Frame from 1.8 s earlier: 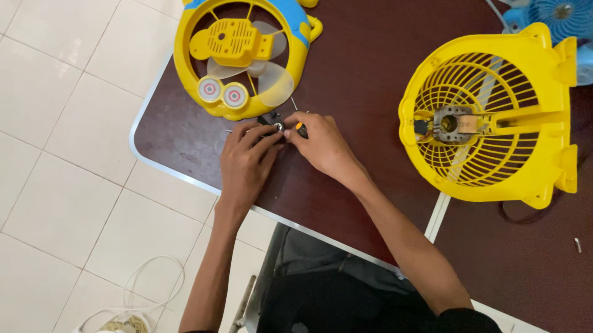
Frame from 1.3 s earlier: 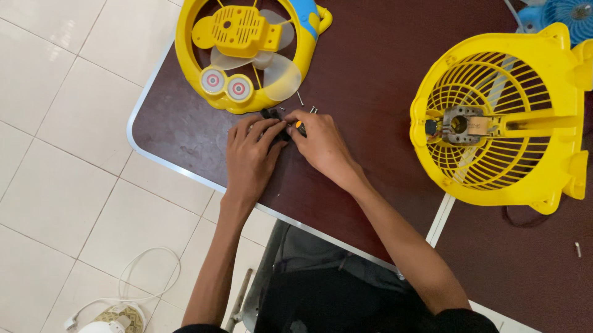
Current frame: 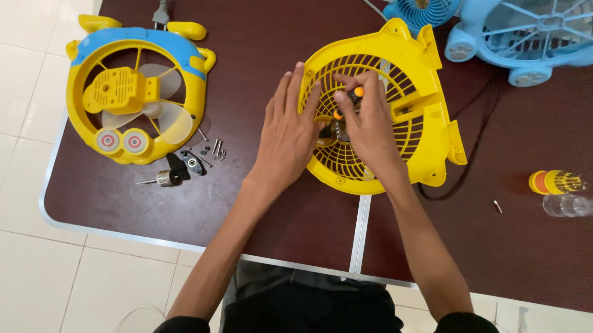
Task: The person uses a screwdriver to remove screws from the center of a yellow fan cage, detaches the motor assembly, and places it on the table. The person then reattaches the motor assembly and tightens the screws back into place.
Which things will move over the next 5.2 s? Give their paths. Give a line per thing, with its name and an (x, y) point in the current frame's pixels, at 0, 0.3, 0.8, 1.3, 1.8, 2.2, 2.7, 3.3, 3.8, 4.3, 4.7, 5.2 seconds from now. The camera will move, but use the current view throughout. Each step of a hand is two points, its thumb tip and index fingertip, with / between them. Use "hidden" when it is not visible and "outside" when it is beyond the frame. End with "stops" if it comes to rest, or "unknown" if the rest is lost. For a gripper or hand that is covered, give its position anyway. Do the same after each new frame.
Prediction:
black and orange screwdriver: (349, 102) (338, 107) (330, 107) (333, 106) (331, 107) (331, 109) (328, 110) (325, 111) (323, 115) (318, 110) (317, 113) (323, 113)
yellow fan cage: (378, 113) (378, 113) (378, 113) (378, 113) (378, 113) (378, 113) (378, 113) (368, 105) (374, 97) stops
left hand: (320, 124)/(316, 83) (304, 127)/(304, 81) (301, 125)/(303, 79) (299, 124)/(303, 80) (301, 127)/(304, 81) (303, 127)/(305, 81) (298, 115)/(308, 78) (322, 117)/(326, 96) (323, 122)/(325, 106) (324, 121)/(312, 120) (324, 120)/(332, 91) (324, 121)/(329, 97)
right hand: (337, 93)/(351, 89) (323, 104)/(335, 100) (315, 106)/(327, 97) (317, 103)/(329, 96) (314, 107)/(325, 97) (315, 109)/(323, 100) (312, 121)/(329, 99) (318, 120)/(328, 105) (318, 125)/(327, 111) (319, 127)/(319, 101) (319, 128)/(316, 104) (320, 128)/(321, 108)

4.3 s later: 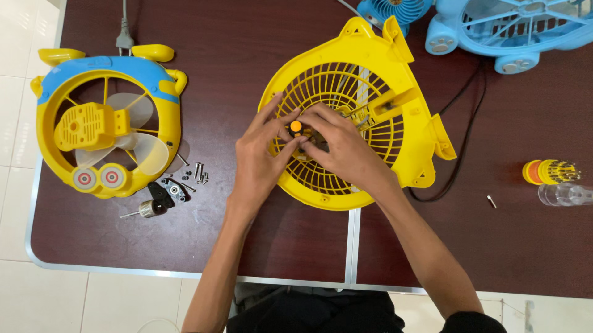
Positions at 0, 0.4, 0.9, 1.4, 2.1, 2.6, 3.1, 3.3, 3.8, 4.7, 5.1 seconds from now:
left hand: (303, 139)/(291, 140) (302, 139)/(306, 109) (304, 139)/(305, 116) (302, 136)/(294, 110) (312, 134)/(295, 123) (312, 132)/(295, 121) (302, 134)/(305, 112) (308, 137)/(299, 118) (310, 135)/(298, 121) (309, 132)/(299, 118) (300, 131)/(306, 105)
right hand: (299, 146)/(296, 118) (299, 146)/(294, 121) (301, 147)/(299, 126) (295, 147)/(297, 125) (302, 140)/(310, 91) (299, 147)/(299, 98) (299, 139)/(303, 80) (301, 139)/(301, 93) (300, 143)/(301, 94) stops

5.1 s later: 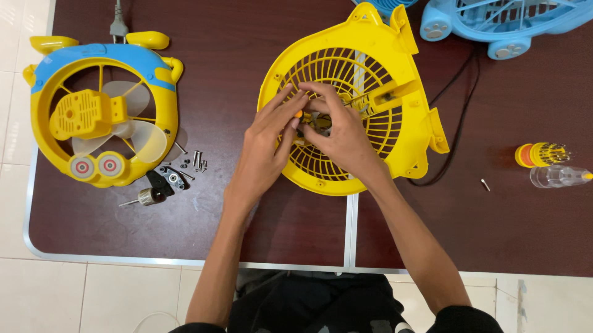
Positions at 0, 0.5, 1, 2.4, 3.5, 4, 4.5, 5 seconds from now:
left hand: (298, 121)/(304, 95) (304, 121)/(295, 97) (308, 123)/(291, 108) (303, 123)/(309, 100) (300, 120)/(304, 97) (301, 122)/(307, 97) (300, 117)/(301, 95) (309, 119)/(294, 104)
right hand: (299, 127)/(303, 86) (301, 126)/(304, 83) (300, 129)/(296, 86) (300, 127)/(298, 76) (300, 126)/(297, 79) (298, 124)/(296, 72) (301, 123)/(301, 71) (301, 122)/(299, 78)

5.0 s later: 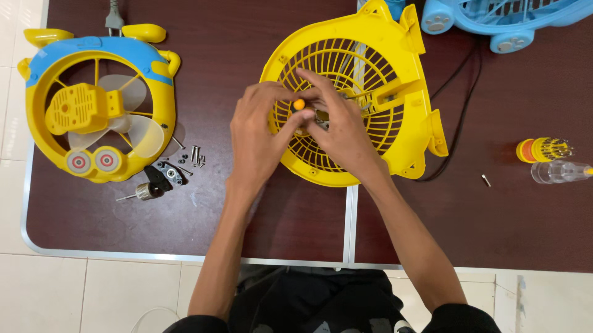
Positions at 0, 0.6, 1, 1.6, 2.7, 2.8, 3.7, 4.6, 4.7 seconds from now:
black and orange screwdriver: (298, 106) (297, 102) (309, 104) hidden (352, 121) (353, 121) (355, 122) (352, 93) (348, 99)
gray metal motor assembly: (323, 115) (323, 115) (323, 115) (335, 112) (343, 108) stops
left hand: (309, 115)/(294, 99) (299, 108)/(296, 88) (305, 111)/(296, 93) (306, 125)/(309, 118) (303, 129)/(301, 127) (308, 129)/(306, 120) (303, 111)/(311, 102) (305, 121)/(308, 110) (305, 126)/(305, 121)
right hand: (300, 117)/(299, 72) (298, 117)/(299, 74) (304, 116)/(300, 81) (338, 118)/(337, 87) (341, 131)/(345, 89) (341, 131)/(347, 88) (343, 131)/(345, 87) (340, 90)/(344, 79) (339, 101)/(345, 93)

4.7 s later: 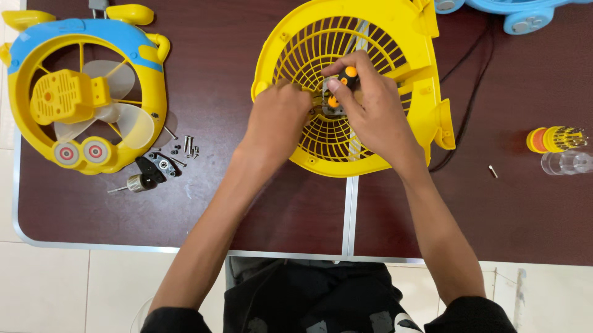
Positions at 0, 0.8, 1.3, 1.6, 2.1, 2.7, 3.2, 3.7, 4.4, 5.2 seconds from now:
black and orange screwdriver: (344, 83) (330, 93) (324, 99) (319, 98) (320, 99) (332, 91) (327, 94) (328, 95) (321, 98) (313, 96)
left hand: (299, 114)/(300, 109) (297, 100)/(300, 95) (294, 93)/(302, 81) (315, 99)/(319, 78) (309, 86)/(312, 66) (305, 81)/(307, 65) (317, 94)/(319, 81) (323, 99)/(321, 83) (324, 105)/(315, 87) (328, 106)/(306, 88)
right hand: (334, 86)/(341, 77) (317, 94)/(324, 82) (306, 111)/(325, 91) (311, 111)/(322, 92) (309, 113)/(322, 92) (316, 101)/(330, 80) (315, 108)/(323, 81) (318, 109)/(326, 83) (321, 114)/(319, 87) (319, 113)/(326, 73)

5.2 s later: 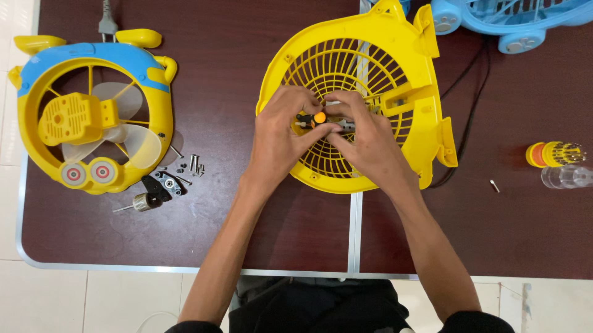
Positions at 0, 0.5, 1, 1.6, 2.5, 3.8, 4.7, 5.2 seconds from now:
black and orange screwdriver: (320, 119) (331, 116) (336, 114) (319, 117) (334, 109) (318, 117) (330, 108) (326, 109)
left hand: (335, 128)/(314, 112) (334, 128)/(331, 105) (334, 127)/(337, 101) (335, 122)/(320, 105) (333, 119)/(331, 92) (328, 124)/(316, 108) (327, 122)/(335, 93) (327, 123)/(327, 94)
right hand: (326, 135)/(332, 98) (326, 133)/(331, 93) (328, 129)/(329, 79) (324, 133)/(330, 83) (327, 126)/(336, 77) (319, 135)/(318, 86) (328, 124)/(333, 75) (326, 126)/(332, 78)

